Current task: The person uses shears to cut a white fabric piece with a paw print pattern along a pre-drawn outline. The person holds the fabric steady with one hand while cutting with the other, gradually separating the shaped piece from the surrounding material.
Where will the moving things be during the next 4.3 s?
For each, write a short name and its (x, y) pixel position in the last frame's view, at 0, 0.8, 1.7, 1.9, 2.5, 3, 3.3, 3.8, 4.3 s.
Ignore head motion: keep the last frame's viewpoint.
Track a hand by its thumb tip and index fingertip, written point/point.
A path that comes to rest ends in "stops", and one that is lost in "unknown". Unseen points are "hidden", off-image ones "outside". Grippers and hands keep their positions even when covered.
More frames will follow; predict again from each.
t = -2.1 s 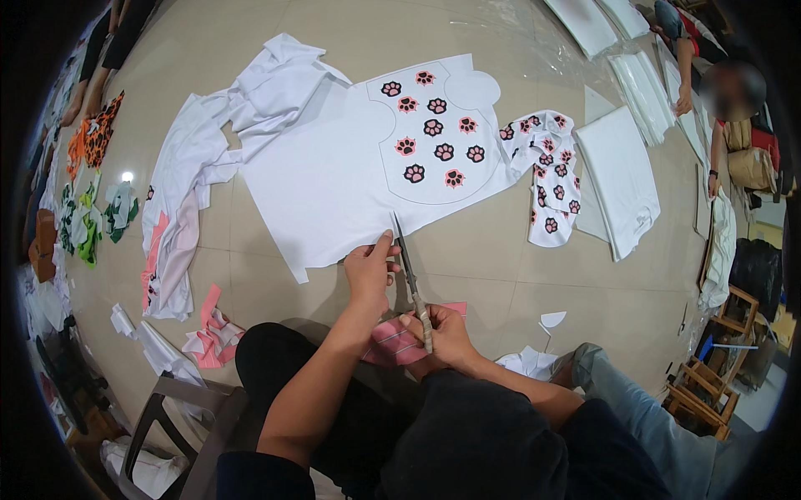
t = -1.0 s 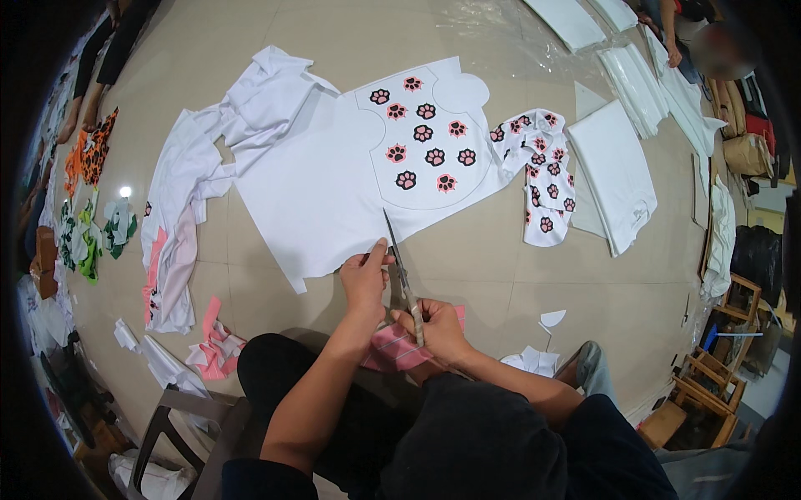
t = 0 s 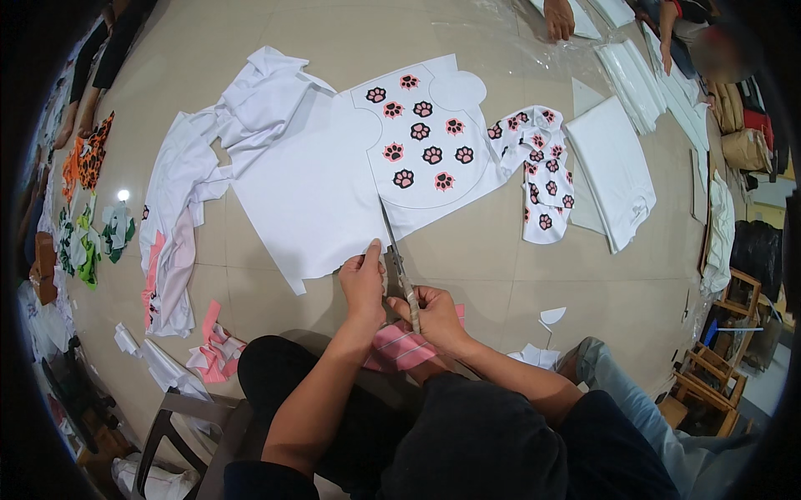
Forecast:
large metal shears: (399, 265) (397, 257) (397, 255) (397, 248) (395, 240) (395, 239) (395, 238) (391, 226) (391, 224)
right hand: (392, 300)/(397, 307) (390, 294)/(396, 300) (390, 289)/(399, 298) (389, 282)/(399, 292) (387, 273)/(396, 283) (387, 273)/(396, 282) (388, 273)/(399, 284) (383, 259)/(393, 270) (382, 258)/(392, 269)

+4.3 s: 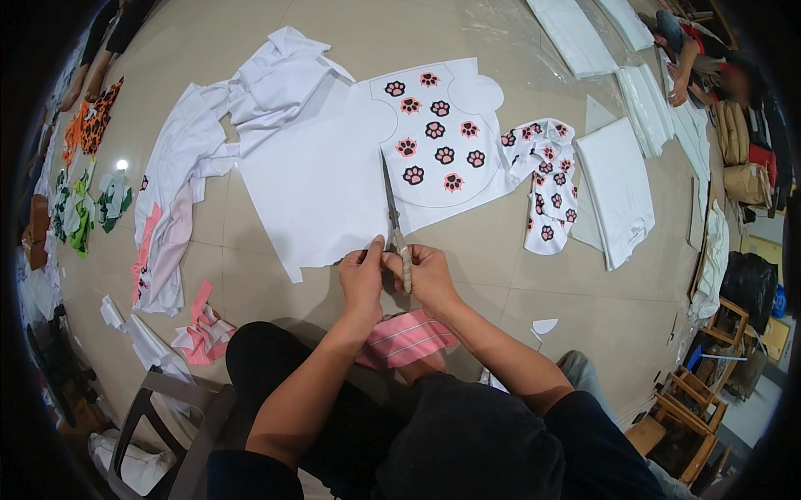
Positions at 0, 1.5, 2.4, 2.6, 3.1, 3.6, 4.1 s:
large metal shears: (396, 220) (394, 209) (393, 190) (391, 181) (390, 170) (389, 167) (386, 162)
right hand: (384, 252)/(392, 265) (383, 239)/(394, 253) (381, 220)/(393, 232) (379, 210)/(392, 223) (377, 198)/(393, 212) (374, 195)/(393, 209) (371, 191)/(389, 204)

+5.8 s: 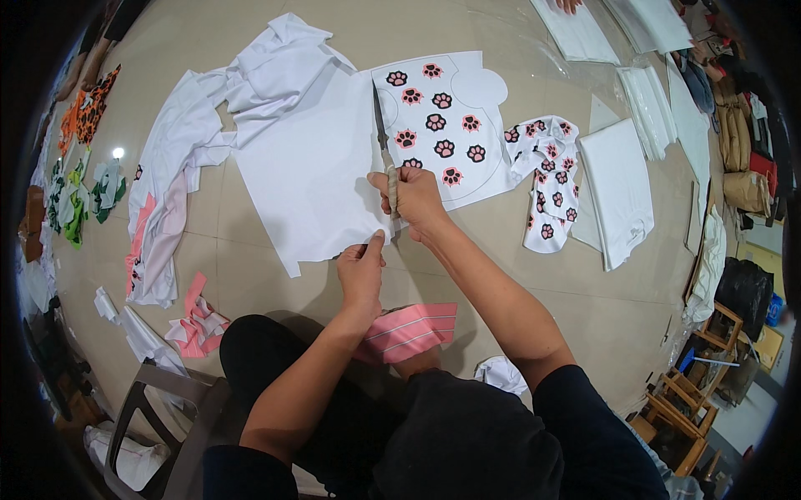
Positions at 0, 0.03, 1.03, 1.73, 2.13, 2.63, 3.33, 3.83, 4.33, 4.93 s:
large metal shears: (384, 147) (384, 147) (382, 129) (383, 128) (382, 124) (383, 124) (458, 246) (477, 276) (544, 299) (539, 352)
white paw print fabric with outline: (437, 126) (437, 126) (436, 126) (437, 127) (437, 128) (437, 128) (437, 128) (437, 128) (437, 128) (411, 122)
plain white fabric piece: (305, 151) (305, 151) (305, 151) (306, 150) (306, 151) (307, 151) (268, 92) (306, 180) (472, 326) (539, 358)
left hand: (379, 231)/(378, 256) (379, 231)/(378, 256) (379, 232)/(379, 256) (379, 232)/(377, 259) (379, 232)/(378, 257) (380, 231)/(377, 255) (205, 110)/(190, 105) (310, 215)/(300, 192) (503, 342)/(502, 325) (391, 201)/(387, 155)
right hand: (369, 176)/(384, 187) (369, 176)/(384, 187) (366, 157)/(386, 172) (368, 156)/(385, 168) (367, 153)/(383, 164) (366, 154)/(384, 163) (441, 278)/(447, 282) (462, 312)/(467, 311) (511, 347)/(512, 324) (516, 386)/(533, 373)

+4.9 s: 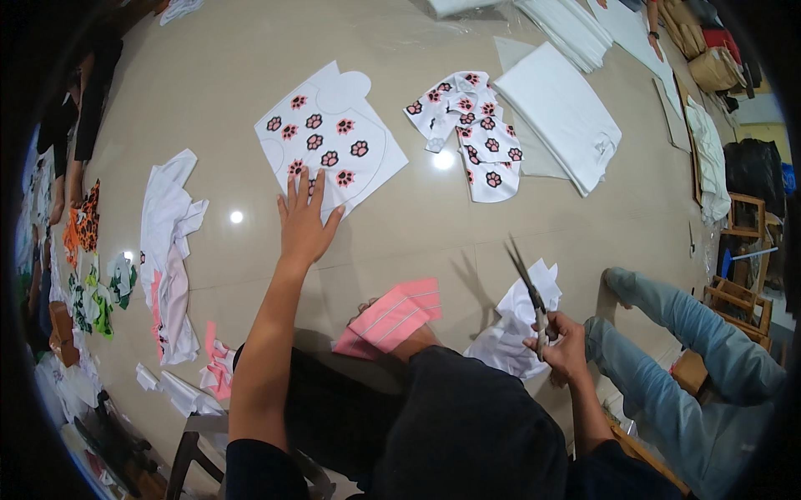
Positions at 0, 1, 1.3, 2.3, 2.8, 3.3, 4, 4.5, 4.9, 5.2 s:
large metal shears: (537, 302) (445, 269) (424, 260) (404, 249) (403, 249) (406, 251) (406, 250) (406, 253) (407, 254) (403, 247)
white paw print fabric with outline: (324, 137) (307, 178) (303, 182) hidden hidden (304, 182) stops
left hand: (340, 209)/(322, 172) (359, 221)/(324, 191) (375, 238)/(364, 222) unknown
right hand: (523, 344)/(540, 326) (448, 317)/(468, 313) (427, 296)/(445, 301) (407, 281)/(420, 289) (408, 285)/(419, 291) (410, 288)/(421, 293) (410, 287)/(420, 294) (409, 289)/(419, 296) (411, 290)/(417, 295) (408, 285)/(416, 289)

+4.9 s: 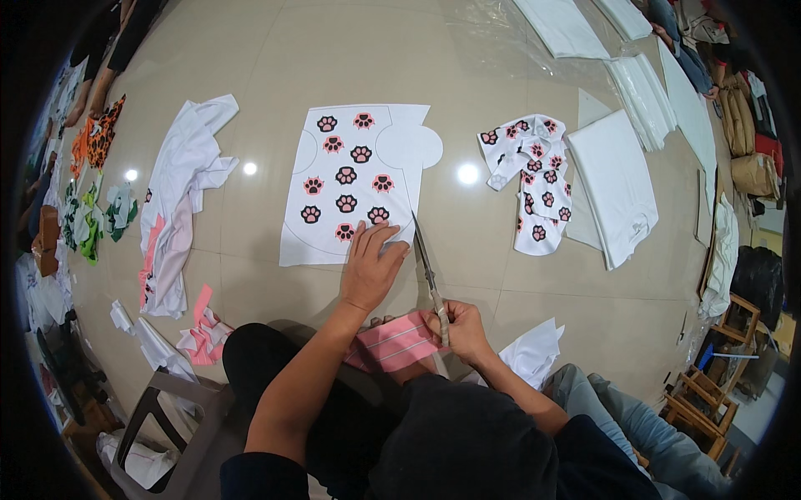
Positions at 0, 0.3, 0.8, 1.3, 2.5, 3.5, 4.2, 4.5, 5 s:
large metal shears: (431, 278) (430, 271) (429, 268) (428, 269) (425, 258) (424, 249) (423, 241) stops
right hand: (425, 315)/(429, 320) (424, 310)/(430, 316) (423, 305)/(429, 311) (423, 307)/(429, 312) (420, 295)/(428, 302) (417, 285)/(427, 294) (414, 276)/(424, 286) stops

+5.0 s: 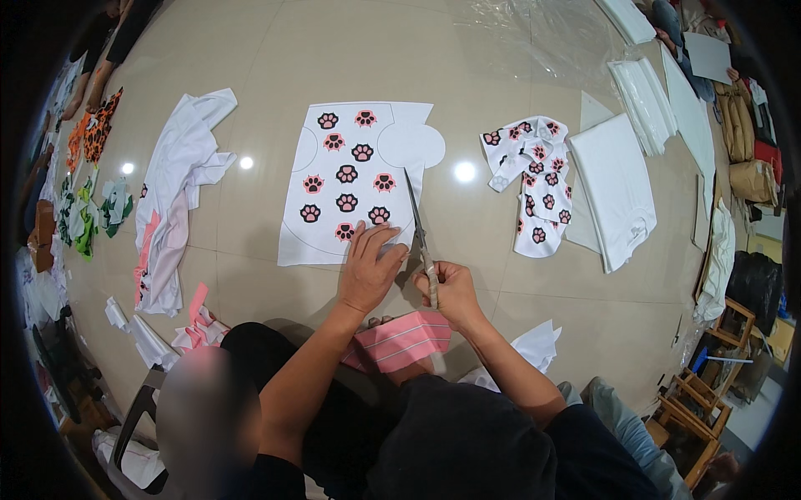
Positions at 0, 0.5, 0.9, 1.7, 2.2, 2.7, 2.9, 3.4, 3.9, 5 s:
large metal shears: (422, 237) (421, 231) (421, 231) (457, 263) (473, 244) (479, 238) (474, 236) (475, 236) (474, 237) (468, 244)
white paw print fabric with outline: (355, 177) (355, 178) (357, 177) (359, 197) (353, 203) stops
left hand: (401, 258)/(403, 249) (402, 258)/(403, 249) (403, 258)/(402, 250) (394, 258)/(386, 244) (400, 255)/(396, 244) stops
right hand: (413, 275)/(419, 281) (411, 270)/(421, 279) (411, 270)/(421, 278) (467, 300)/(476, 301) (493, 275)/(501, 273) (501, 268)/(508, 265) (498, 267)/(506, 264) (499, 265)/(505, 261) (498, 268)/(503, 264) (484, 277)/(493, 275)

